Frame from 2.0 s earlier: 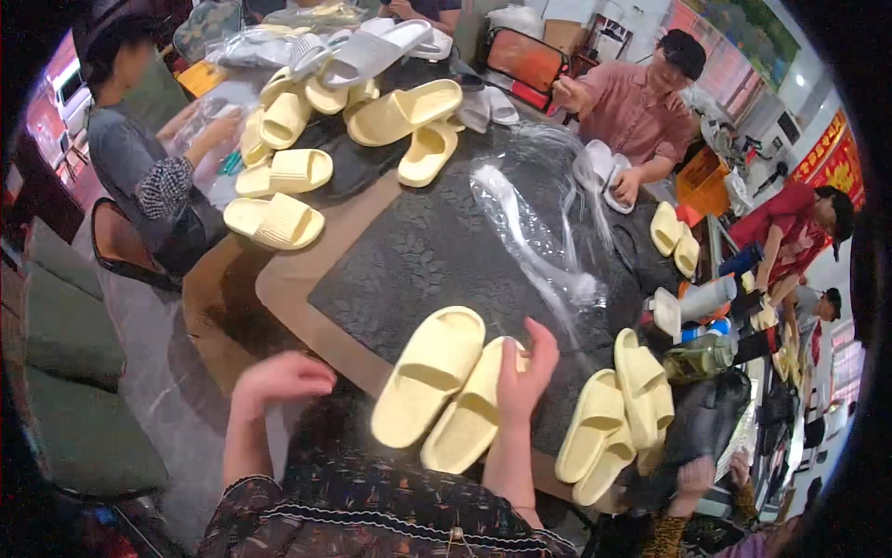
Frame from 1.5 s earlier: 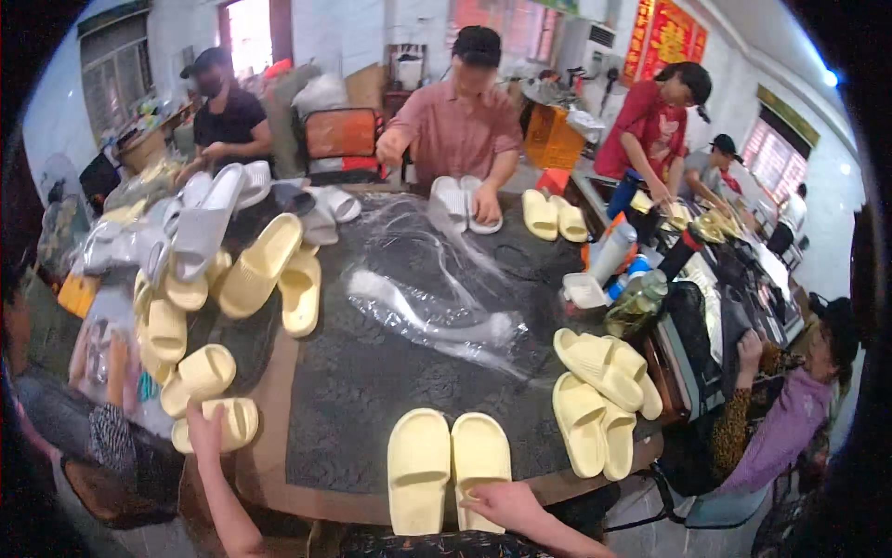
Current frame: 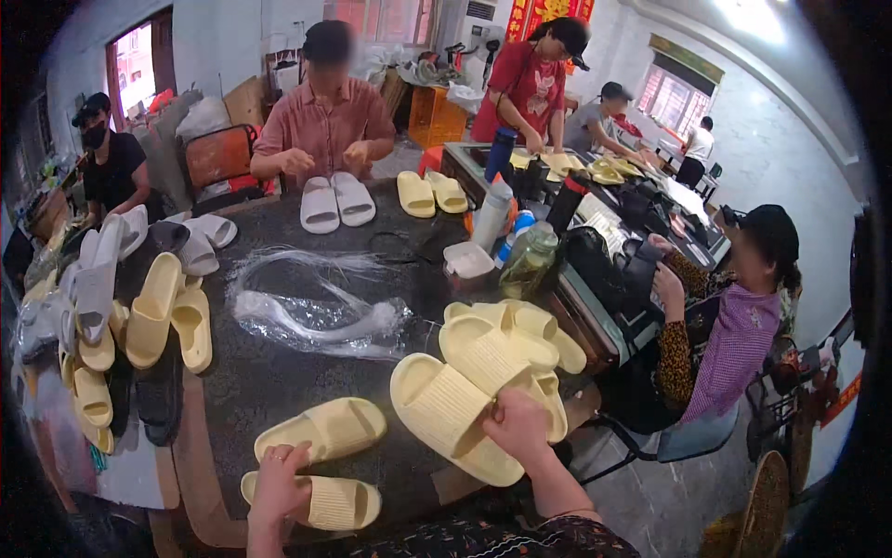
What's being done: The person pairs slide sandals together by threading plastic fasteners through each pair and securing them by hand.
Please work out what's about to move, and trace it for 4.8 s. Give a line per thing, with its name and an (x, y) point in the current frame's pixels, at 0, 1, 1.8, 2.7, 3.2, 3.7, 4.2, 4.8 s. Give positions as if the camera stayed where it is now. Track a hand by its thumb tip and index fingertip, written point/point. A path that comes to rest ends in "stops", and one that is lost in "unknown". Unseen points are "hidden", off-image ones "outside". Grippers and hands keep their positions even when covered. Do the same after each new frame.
pair of yellow slide sandals: (474, 391) (523, 352) stops
yellow slide sandal: (314, 499) (388, 474) (395, 474) (394, 467) stops
yellow slide sandal: (323, 431) (326, 461) (337, 475) (343, 469) stops
left hand: (305, 480)/(309, 450) (363, 474)/(345, 464) (338, 411)/(333, 398) (342, 395)/(341, 393) stops
right hand: (484, 421)/(497, 408) (420, 450)/(423, 422) (357, 409)/(370, 410) (353, 388)/(352, 387) (364, 380)/(363, 381) (360, 380)/(359, 382) (355, 388)/(355, 390) (355, 390)/(354, 390)

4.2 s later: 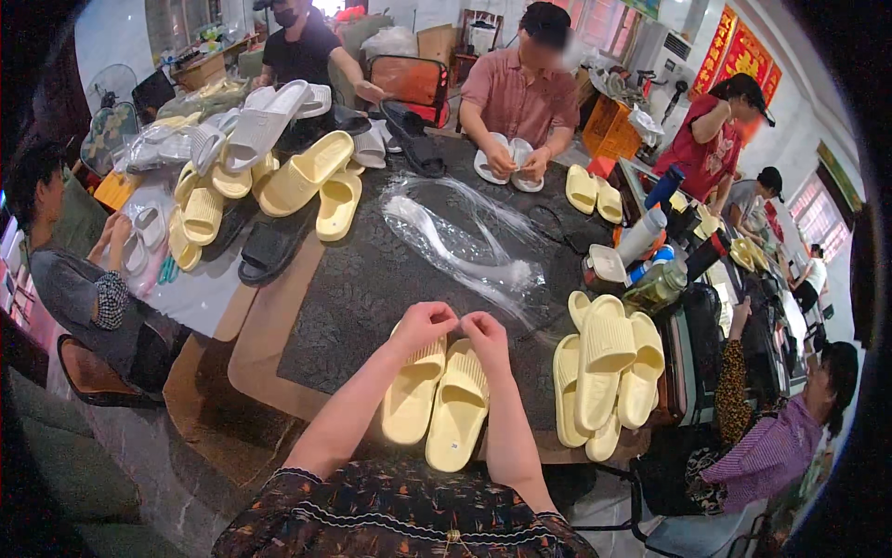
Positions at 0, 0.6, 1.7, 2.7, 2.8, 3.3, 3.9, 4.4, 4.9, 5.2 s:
yellow slide sandal: (459, 405) (459, 405) (459, 405) (459, 405) (459, 405) (459, 405) (476, 403) (494, 394) stops
black slide sandal: (273, 246) (273, 246) (273, 246) (273, 246) (273, 246) (268, 254) (354, 348) (416, 390) stops
black slide sandal: (230, 229) (230, 229) (230, 229) (230, 229) (230, 229) (230, 229) (230, 229) (230, 229) (294, 335) (317, 370)
left hand: (454, 322)/(452, 321) (455, 323)/(453, 322) (453, 319)/(450, 318) (396, 273)/(391, 268) (367, 259)/(357, 249) (305, 252)/(287, 245) (376, 373)/(356, 367) (328, 330)/(320, 287) (344, 358)/(342, 324) (349, 402)/(367, 381)
right hand: (466, 320)/(465, 322) (464, 322)/(464, 322) (472, 317)/(471, 316) (481, 314)/(490, 305) (491, 324)/(503, 312) (465, 397)/(467, 393) (459, 396)/(465, 390) (455, 413)/(473, 397) (454, 407)/(472, 389) (455, 407)/(472, 389)

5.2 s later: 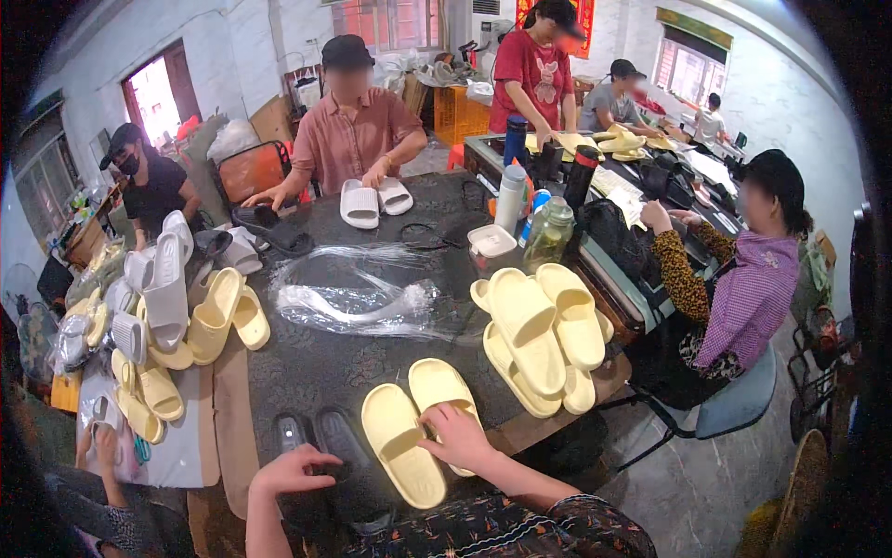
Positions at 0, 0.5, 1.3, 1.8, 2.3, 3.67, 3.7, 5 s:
yellow slide sandal: (446, 410) (446, 412) (506, 293) (557, 265) stops
yellow slide sandal: (403, 445) (405, 445) (473, 366) (550, 309) stops
black slide sandal: (351, 463) (342, 460) (370, 450) (370, 450) (370, 450) (434, 429) (433, 427) (440, 445)
black slide sandal: (298, 472) (295, 474) (310, 438) (308, 440) (309, 431) (385, 454) (384, 451) (392, 462)
left hand: (331, 485)/(337, 460) (328, 490)/(317, 475) (320, 440)/(320, 433) (333, 456)/(309, 437) (316, 447)/(299, 434) (381, 387)/(378, 376) (382, 387)/(379, 379) (372, 371)/(373, 372)
right hand: (421, 442)/(426, 420) (423, 439)/(428, 420) (517, 358)/(517, 341) (575, 279)/(596, 244) (438, 385)/(441, 365) (441, 411)/(423, 391) (441, 412)/(424, 391) (384, 379)/(383, 371)

